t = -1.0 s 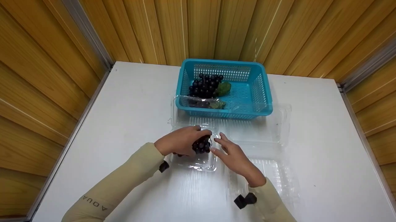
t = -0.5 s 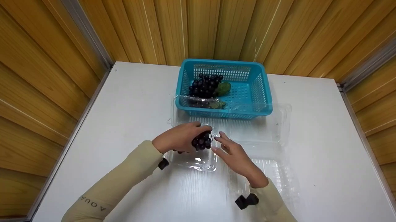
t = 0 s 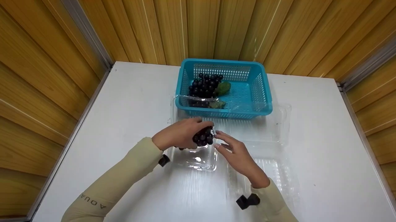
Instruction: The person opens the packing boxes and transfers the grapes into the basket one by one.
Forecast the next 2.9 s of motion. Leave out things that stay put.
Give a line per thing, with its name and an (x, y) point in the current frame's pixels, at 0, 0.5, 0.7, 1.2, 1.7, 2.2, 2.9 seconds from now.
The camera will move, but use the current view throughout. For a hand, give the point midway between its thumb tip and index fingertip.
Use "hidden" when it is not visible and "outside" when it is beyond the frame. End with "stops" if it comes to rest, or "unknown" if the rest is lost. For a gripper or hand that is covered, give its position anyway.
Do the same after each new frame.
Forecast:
bunch of dark purple grapes: (202, 137) (204, 132) (206, 130) (208, 125) (211, 117) (217, 110) (224, 98)
left hand: (209, 139) (213, 134) (214, 131) (216, 126) (221, 120) (226, 112) (233, 100)
right hand: (217, 142) (222, 138) (225, 137) stops

